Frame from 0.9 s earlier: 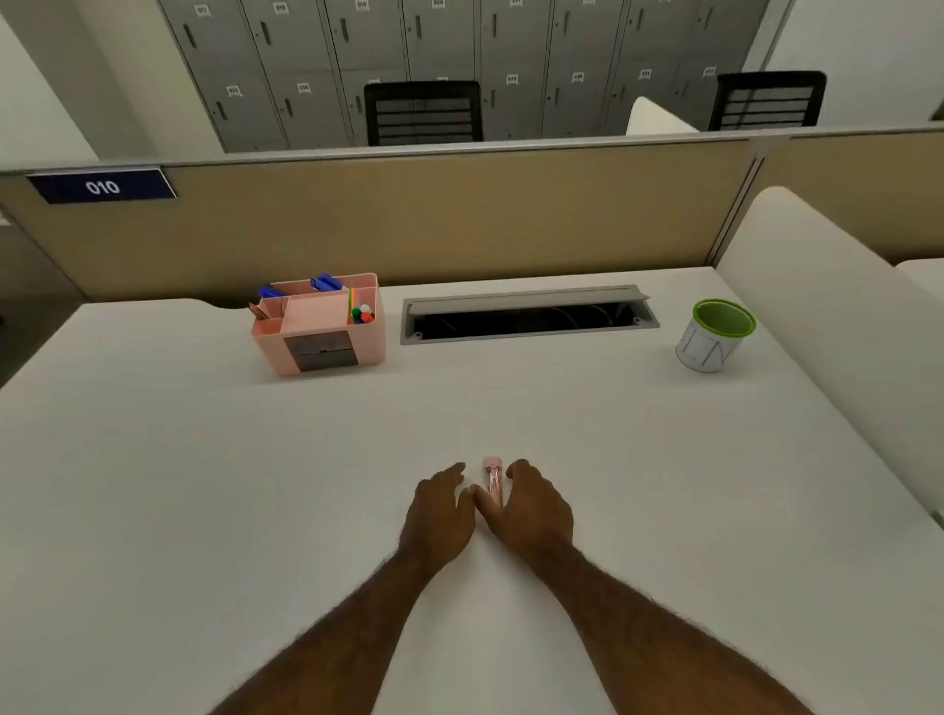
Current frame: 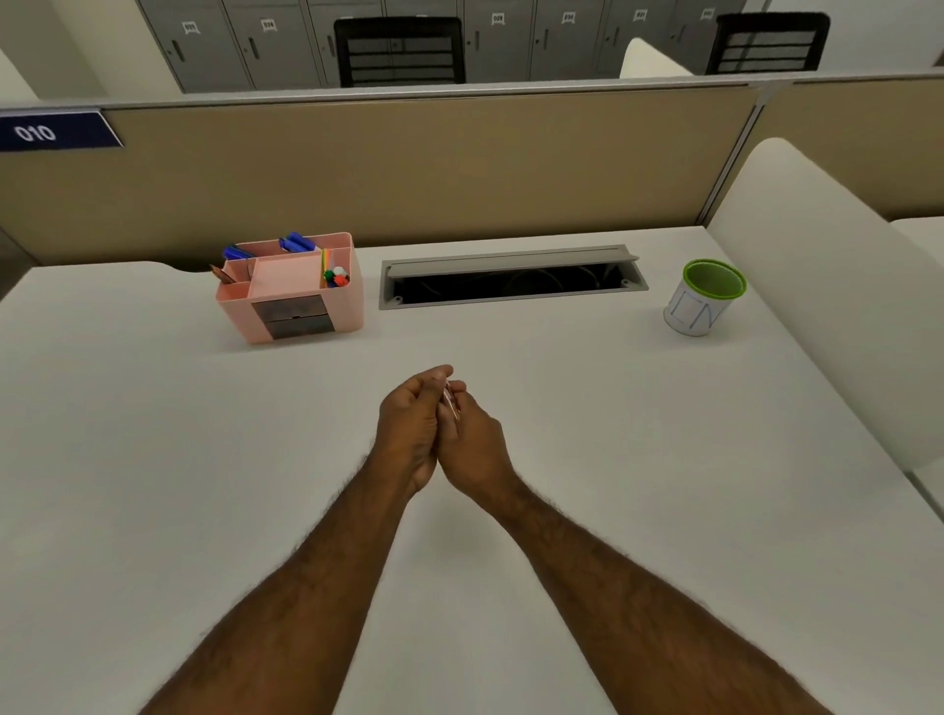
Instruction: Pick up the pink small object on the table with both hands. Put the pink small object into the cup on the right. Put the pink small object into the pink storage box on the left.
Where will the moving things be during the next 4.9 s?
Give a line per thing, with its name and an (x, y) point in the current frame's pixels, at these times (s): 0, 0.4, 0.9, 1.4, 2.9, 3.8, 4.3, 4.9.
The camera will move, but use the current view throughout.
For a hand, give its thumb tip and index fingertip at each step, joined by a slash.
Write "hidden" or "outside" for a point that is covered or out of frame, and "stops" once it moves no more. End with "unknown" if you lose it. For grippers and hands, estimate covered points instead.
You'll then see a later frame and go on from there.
small clear pinkish tube: (450, 401) (448, 394) (452, 399) (483, 374) (731, 259) (540, 311) (465, 384) (448, 391)
small pink cap: hidden hidden hidden (427, 366) (431, 390) (446, 366) (431, 378) hidden
left hand: (441, 376)/(453, 372) (436, 369)/(447, 362) (435, 368)/(446, 362) (416, 343)/(417, 339) (428, 376)/(437, 376) (439, 350)/(451, 349) (423, 359)/(434, 353) (415, 363)/(427, 357)
right hand: (442, 400)/(436, 395) (433, 405)/(445, 392) (441, 397)/(442, 405) (481, 382)/(491, 383) (728, 266)/(746, 250) (531, 324)/(554, 319) (463, 398)/(482, 387) (441, 402)/(462, 392)

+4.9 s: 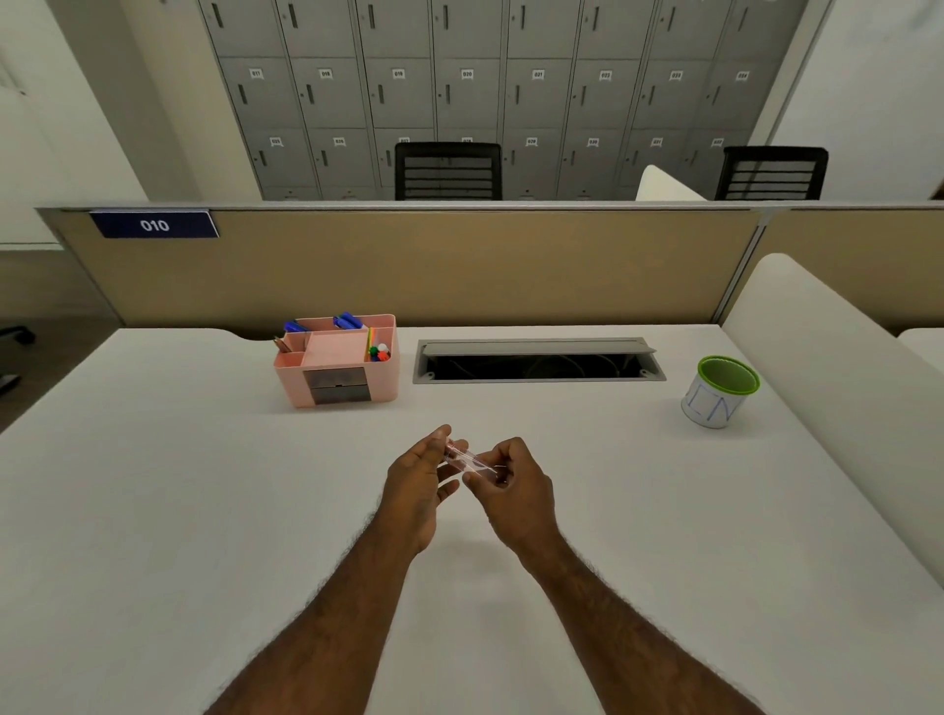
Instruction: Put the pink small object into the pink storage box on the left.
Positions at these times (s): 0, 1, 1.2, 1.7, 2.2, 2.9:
small clear pinkish tube: (474, 463) (447, 434) (430, 429) (381, 338) (332, 331) (335, 343)
small pink cap: hidden (427, 419) (411, 413) (376, 331) hidden hidden
left hand: (445, 434)/(456, 430) (439, 411)/(434, 412) (423, 411)/(413, 403) (319, 385)/(311, 366) (320, 391)/(303, 359) (316, 392)/(302, 357)
right hand: (466, 472)/(486, 464) (448, 433)/(454, 437) (420, 430)/(436, 424) (370, 353)/(376, 323) (335, 335)/(344, 320) (341, 338)/(353, 320)

